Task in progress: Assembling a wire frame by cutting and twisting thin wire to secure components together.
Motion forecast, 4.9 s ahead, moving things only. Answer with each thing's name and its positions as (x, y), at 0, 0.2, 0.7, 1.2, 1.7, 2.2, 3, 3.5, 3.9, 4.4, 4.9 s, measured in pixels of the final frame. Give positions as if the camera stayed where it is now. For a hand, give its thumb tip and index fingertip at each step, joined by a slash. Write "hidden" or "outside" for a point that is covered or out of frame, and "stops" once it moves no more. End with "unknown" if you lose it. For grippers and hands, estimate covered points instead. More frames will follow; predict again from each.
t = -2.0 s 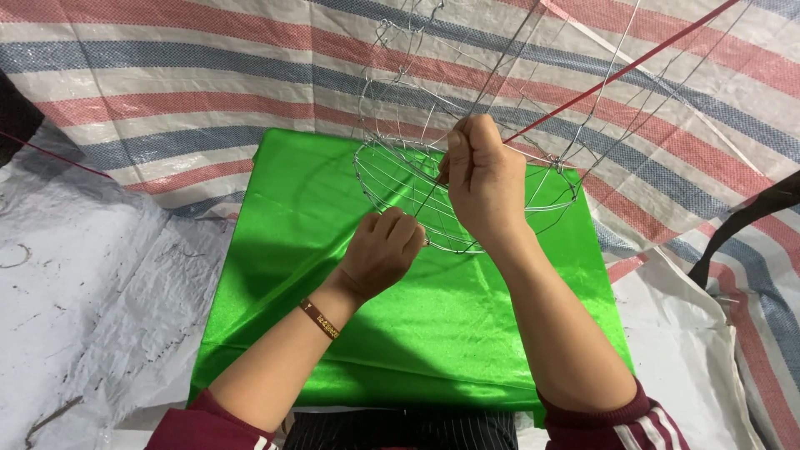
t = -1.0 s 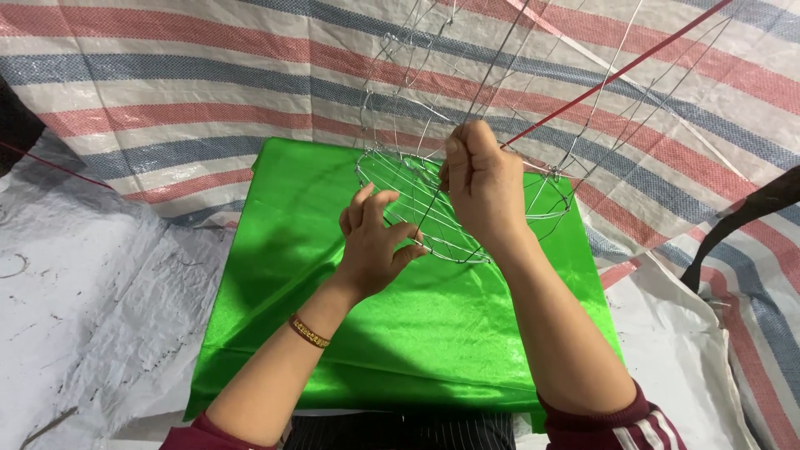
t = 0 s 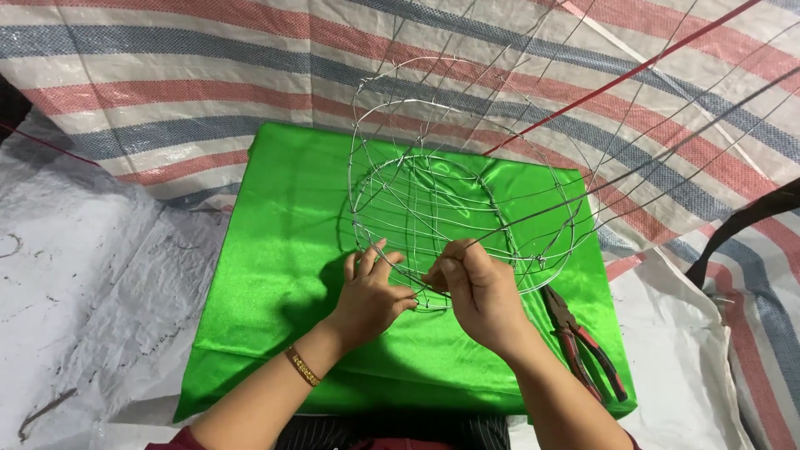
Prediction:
long thin wire strand: (575, 200) (573, 205) (575, 204) (553, 209) (530, 181) (519, 164) (567, 196) (559, 239) (522, 281) (469, 251) (476, 254)
left hand: (414, 307)/(405, 298) (414, 307)/(405, 299) (401, 302)/(385, 294) (415, 302)/(412, 304) (414, 296)/(406, 303) (410, 306)/(396, 298) (426, 298)/(422, 303) (423, 296)/(419, 299) (422, 294)/(420, 300) (419, 291)/(414, 296) (422, 291)/(415, 294)
right hand: (444, 258)/(434, 269) (440, 264)/(430, 272) (440, 270)/(431, 282) (441, 267)/(434, 278) (439, 254)/(433, 267) (432, 259)/(429, 268) (507, 327)/(505, 307) (683, 211)/(636, 191) (587, 331)/(576, 325) (500, 278)/(487, 280) (492, 285)/(479, 288)

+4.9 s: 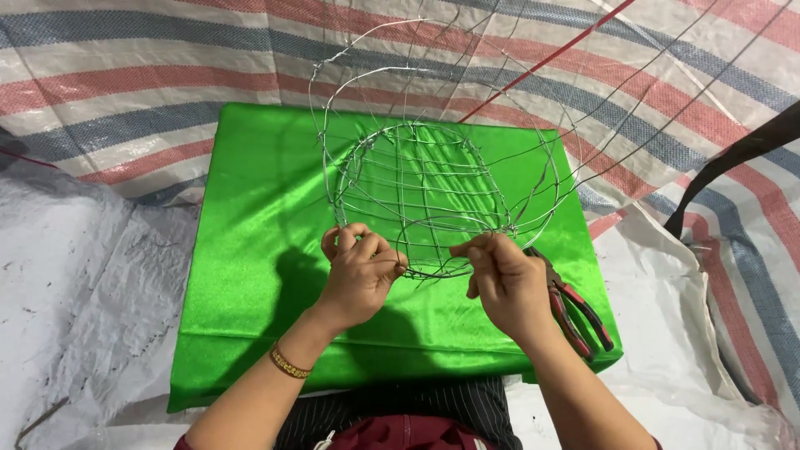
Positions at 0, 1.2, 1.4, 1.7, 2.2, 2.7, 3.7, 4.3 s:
round wire basket frame: (428, 175) (430, 176) (432, 174) (432, 170) (435, 173) (437, 170) (441, 161) (445, 165)
long thin wire strand: (456, 222) (475, 258) (460, 269) (441, 305) (466, 296) (426, 316) (464, 372) (442, 404)
left hand: (407, 266)/(400, 269) (410, 261)/(406, 267) (412, 259)/(408, 265) (414, 255)/(409, 260) (420, 259)/(412, 265) (420, 257)/(410, 265) (425, 253)/(415, 258) (435, 258)/(435, 264)
right hand: (474, 252)/(462, 255) (460, 298)/(467, 288) (440, 319)/(441, 303) (431, 384)/(429, 394) (479, 307)/(479, 288) (470, 270)/(460, 272) (406, 306)/(397, 328) (413, 343)/(398, 363)

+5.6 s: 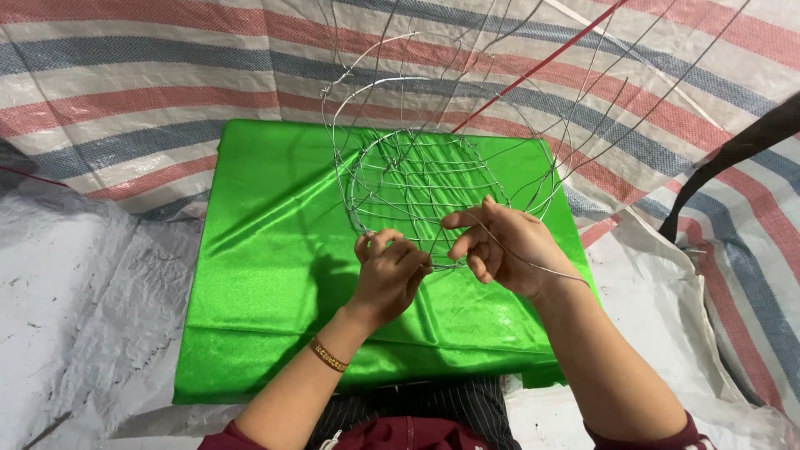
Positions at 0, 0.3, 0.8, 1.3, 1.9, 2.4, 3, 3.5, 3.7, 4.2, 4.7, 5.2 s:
long thin wire strand: (502, 247) (499, 262) (479, 228) (547, 178) (548, 137) (549, 109) (604, 35) outside (561, 4) (575, 55) (516, 170) (515, 173)
left hand: (434, 268)/(426, 265) (434, 272)/(421, 260) (434, 271)/(423, 270) (436, 271)/(420, 272) (445, 276)/(442, 269) (438, 261)/(431, 274) (430, 268)/(425, 280) (428, 267)/(420, 281) (428, 267)/(419, 284) (433, 269)/(421, 284) (433, 280)/(410, 249) (411, 276)/(392, 263)
right hand: (484, 201)/(447, 221) (464, 247)/(449, 214) (470, 209)/(441, 216) (482, 183)/(453, 238) (554, 142)/(479, 148) (545, 107)/(465, 161) (586, 50)/(549, 127) (555, 50)/(553, 90) (540, 48)/(539, 79) (607, 17)/(556, 65) (477, 182)/(441, 207) (455, 220)/(442, 230)

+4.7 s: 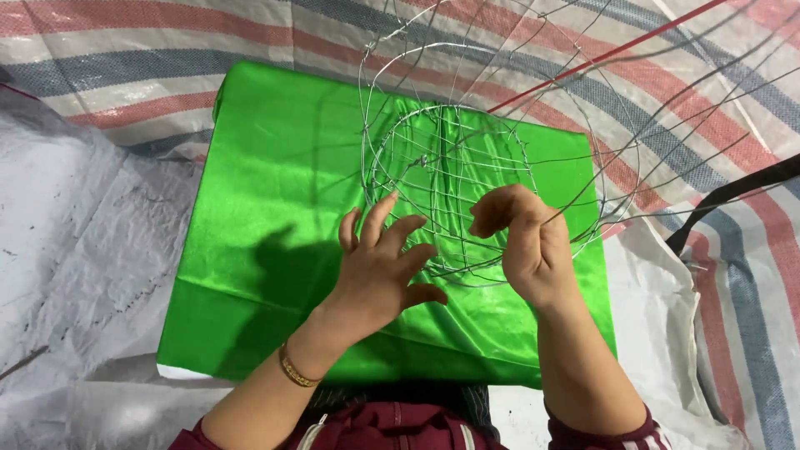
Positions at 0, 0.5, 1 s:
long thin wire strand: (581, 194) (581, 199) (571, 179)
left hand: (449, 294)/(429, 256) (422, 280)/(403, 263) (448, 277)/(424, 261)
right hand: (532, 203)/(476, 218) (500, 247)/(473, 244) (529, 218)/(472, 239)

